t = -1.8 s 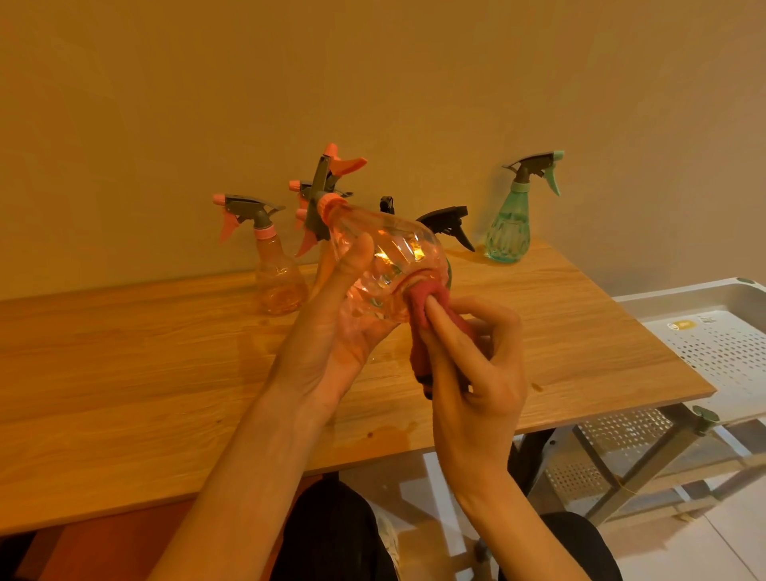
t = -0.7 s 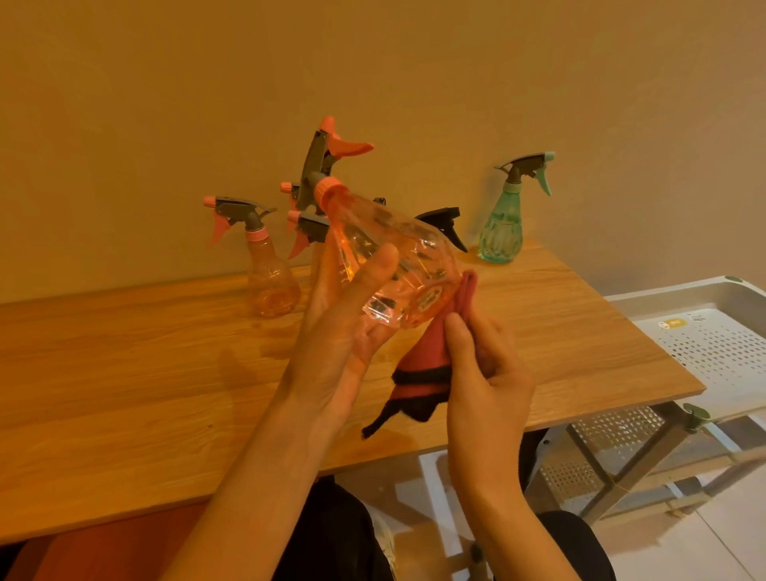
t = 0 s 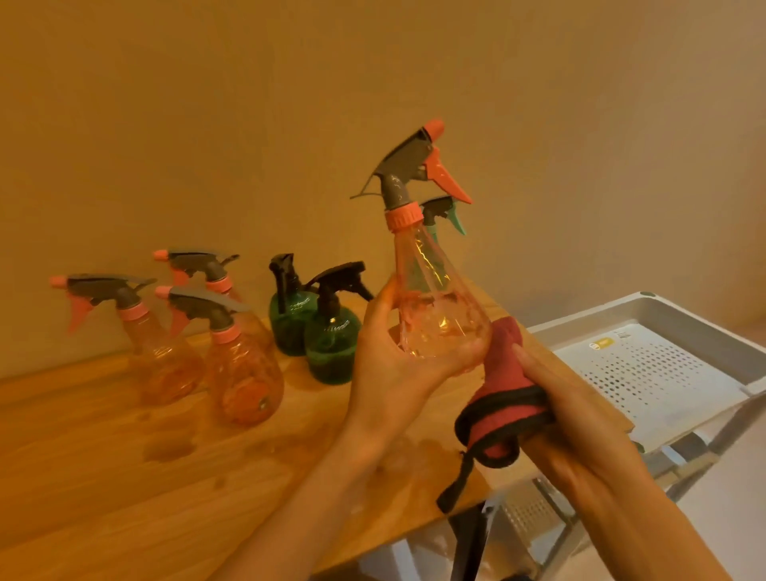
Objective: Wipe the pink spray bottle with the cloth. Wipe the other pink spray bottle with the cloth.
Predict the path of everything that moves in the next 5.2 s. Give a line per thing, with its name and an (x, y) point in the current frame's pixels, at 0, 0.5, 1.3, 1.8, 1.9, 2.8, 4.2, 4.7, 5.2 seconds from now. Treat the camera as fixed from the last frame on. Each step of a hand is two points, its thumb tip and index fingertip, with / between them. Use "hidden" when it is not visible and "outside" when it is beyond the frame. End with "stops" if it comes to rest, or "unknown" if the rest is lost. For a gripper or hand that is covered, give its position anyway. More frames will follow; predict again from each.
pink conical spray bottle: (429, 287) (487, 265) (480, 261) stops
red cloth with black trim: (500, 398) (523, 330) (500, 311) (505, 308) (509, 308) (393, 378) (293, 397) (318, 402) (314, 410)
left hand: (488, 349)/(417, 264) (522, 305)/(474, 256) (505, 288)/(460, 247) (494, 287)/(454, 245) (492, 288)/(463, 246) (344, 350)/(344, 314) (260, 405)/(225, 338) (263, 418)/(233, 347) (257, 417)/(225, 356)
right hand: (502, 349)/(486, 345) (521, 304)/(521, 312) (500, 291)/(503, 295) (505, 287)/(508, 293) (510, 289)/(515, 297) (381, 339)/(377, 348) (277, 367)/(274, 366) (302, 369)/(298, 375) (297, 379)/(302, 374)

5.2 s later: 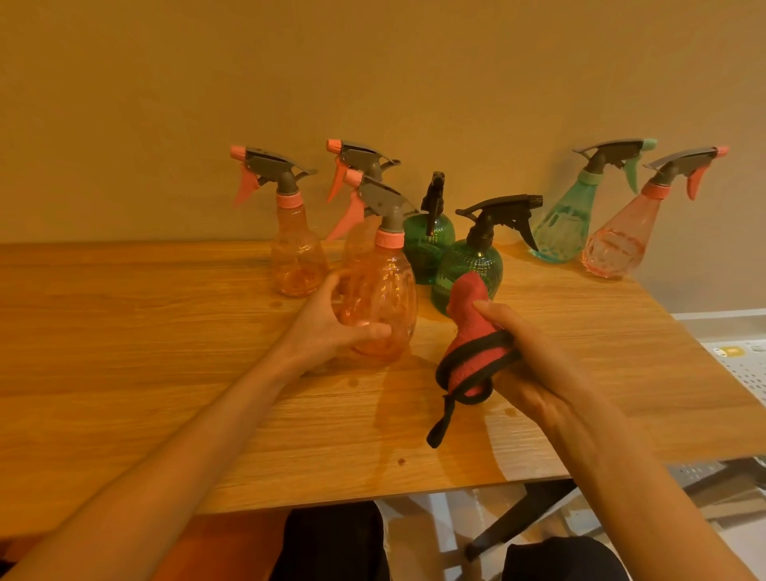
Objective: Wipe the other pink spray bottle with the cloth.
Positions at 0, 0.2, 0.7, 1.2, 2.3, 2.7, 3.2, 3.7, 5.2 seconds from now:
pink rounded spray bottle: (382, 290) (384, 281) (401, 278) (401, 274) (402, 271) (395, 264) (402, 270) (401, 261) (413, 289)
red cloth with black trim: (473, 341) (481, 310) (452, 245) (455, 287) (451, 311) (445, 299) (444, 267) (446, 295) (461, 276)
left hand: (404, 334)/(364, 267) (391, 321)/(373, 273) (405, 328)/(387, 259) (411, 318)/(389, 253) (411, 316)/(392, 258) (413, 309)/(388, 253) (417, 315)/(389, 255) (419, 303)/(388, 251) (420, 346)/(389, 256)
right hand: (472, 306)/(455, 303) (483, 279)/(487, 247) (458, 229)/(441, 189) (454, 300)/(439, 250) (444, 317)/(433, 270) (444, 311)/(428, 263) (452, 272)/(438, 233) (446, 315)/(444, 261) (467, 252)/(443, 209)

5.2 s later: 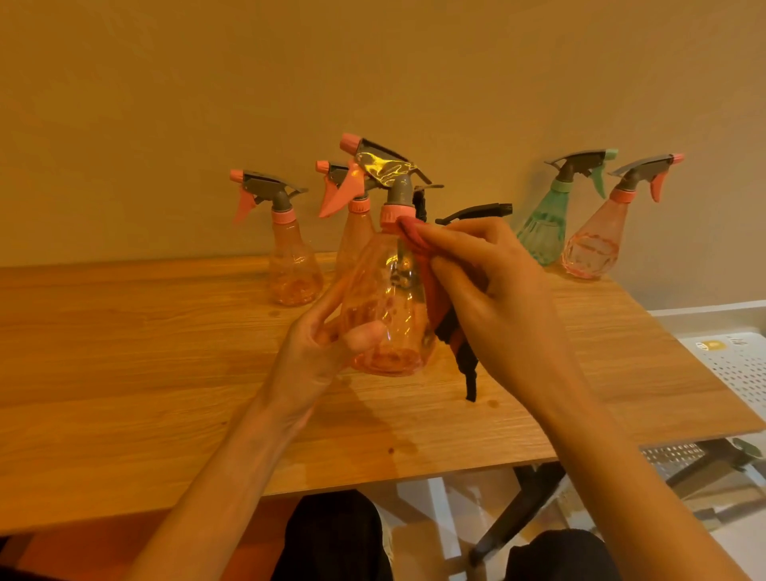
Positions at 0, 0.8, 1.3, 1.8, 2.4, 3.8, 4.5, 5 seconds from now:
pink rounded spray bottle: (390, 289) (392, 289) (395, 277) (389, 260) (394, 263) (395, 293) (388, 275) (390, 276)
red cloth with black trim: (431, 276) (415, 302) (419, 301) (420, 325) (427, 349) (433, 263) (432, 279) (427, 293)
left hand: (392, 334)/(372, 262) (398, 332)/(374, 263) (403, 322)/(374, 259) (393, 300)/(370, 252) (397, 304)/(370, 255) (412, 354)/(371, 269) (394, 332)/(368, 261) (391, 325)/(373, 263)
right hand: (435, 254)/(413, 219) (413, 325)/(397, 283) (418, 322)/(409, 276) (412, 349)/(401, 300) (417, 366)/(401, 324) (441, 251)/(414, 219) (436, 273)/(421, 235) (429, 295)/(420, 253)

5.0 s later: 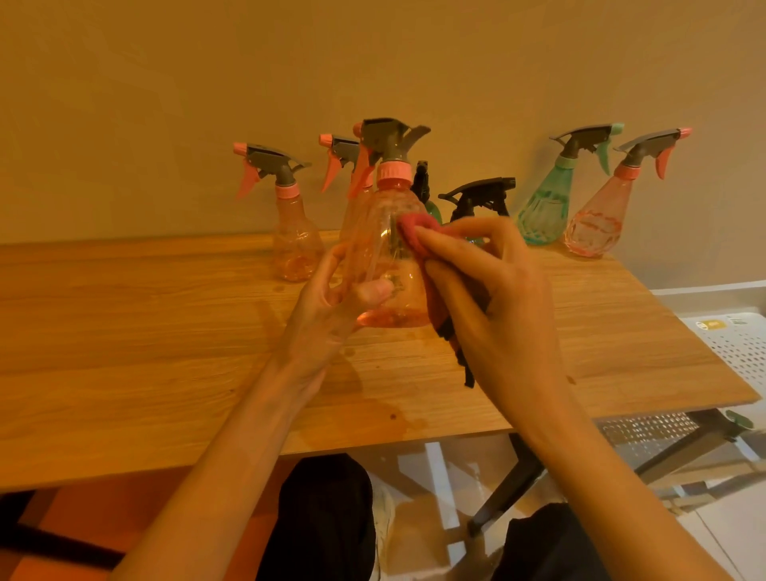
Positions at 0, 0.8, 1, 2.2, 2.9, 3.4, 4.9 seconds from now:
pink rounded spray bottle: (393, 244) (391, 206) (401, 199) (418, 135) (430, 108) (424, 129) (420, 192)
red cloth with black trim: (429, 259) (431, 293) (445, 259) (495, 95) (502, 117) (483, 183) (474, 211)
left hand: (394, 290)/(376, 233) (392, 240)/(377, 198) (407, 233)/(385, 185) (420, 166)/(401, 116) (433, 133)/(405, 105) (435, 139)/(401, 128) (451, 262)/(396, 153)
right hand: (431, 261)/(423, 219) (423, 319)/(412, 268) (448, 276)/(438, 223) (487, 51)/outside (507, 126)/(488, 54) (466, 228)/(455, 158) (478, 227)/(460, 167)

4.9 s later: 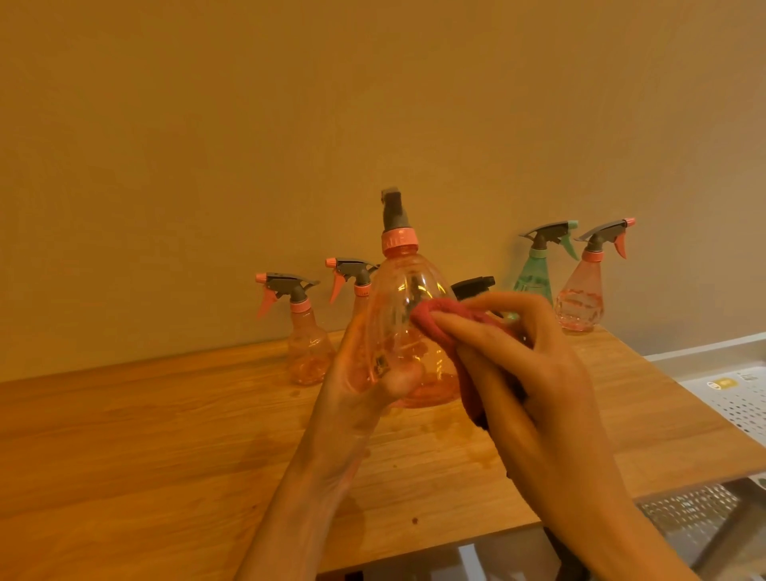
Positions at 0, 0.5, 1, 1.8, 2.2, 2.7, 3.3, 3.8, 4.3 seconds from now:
pink rounded spray bottle: (409, 316) (410, 324) (412, 322) (410, 318) (423, 318) (427, 341) (408, 335) (415, 334) (419, 331)
red cloth with black trim: (450, 335) (440, 311) (444, 309) (454, 417) (480, 386) (477, 368) (452, 368) (459, 383) (471, 393)
left hand: (439, 375)/(388, 283) (435, 383)/(394, 294) (434, 381)/(396, 297) (427, 378)/(392, 298) (434, 375)/(409, 314) (453, 406)/(412, 317) (430, 389)/(390, 311) (436, 390)/(395, 303) (436, 383)/(399, 307)
right hand: (455, 346)/(434, 305) (446, 311)/(423, 283) (449, 312)/(429, 273) (448, 445)/(430, 397) (480, 401)/(464, 351) (469, 346)/(455, 305) (455, 378)/(434, 337) (456, 408)/(432, 365) (465, 420)/(441, 383)

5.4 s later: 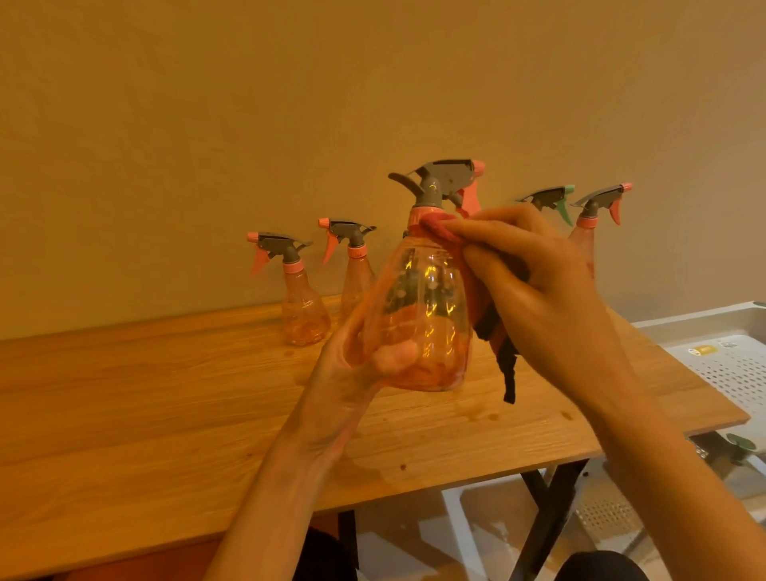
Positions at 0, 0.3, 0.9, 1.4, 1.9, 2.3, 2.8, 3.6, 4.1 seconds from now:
pink rounded spray bottle: (423, 297) (409, 285) (416, 289) (409, 278) (419, 288) (427, 305) (417, 306) (415, 309) (409, 305)
red cloth with black trim: (469, 276) (450, 321) (459, 345) (457, 363) (472, 361) (451, 259) (444, 293) (425, 259) (422, 278)
left hand: (433, 355)/(407, 267) (421, 338)/(392, 267) (430, 341)/(400, 268) (422, 331)/(387, 261) (428, 335)/(405, 271) (439, 363)/(406, 273) (436, 356)/(400, 279) (429, 354)/(392, 277) (427, 346)/(386, 277)
right hand: (463, 244)/(444, 219) (455, 324)/(435, 285) (462, 363)/(439, 320) (455, 388)/(433, 346) (473, 376)/(455, 335) (464, 273)/(455, 230) (458, 341)/(451, 274) (447, 319)/(440, 257) (442, 326)/(437, 273)

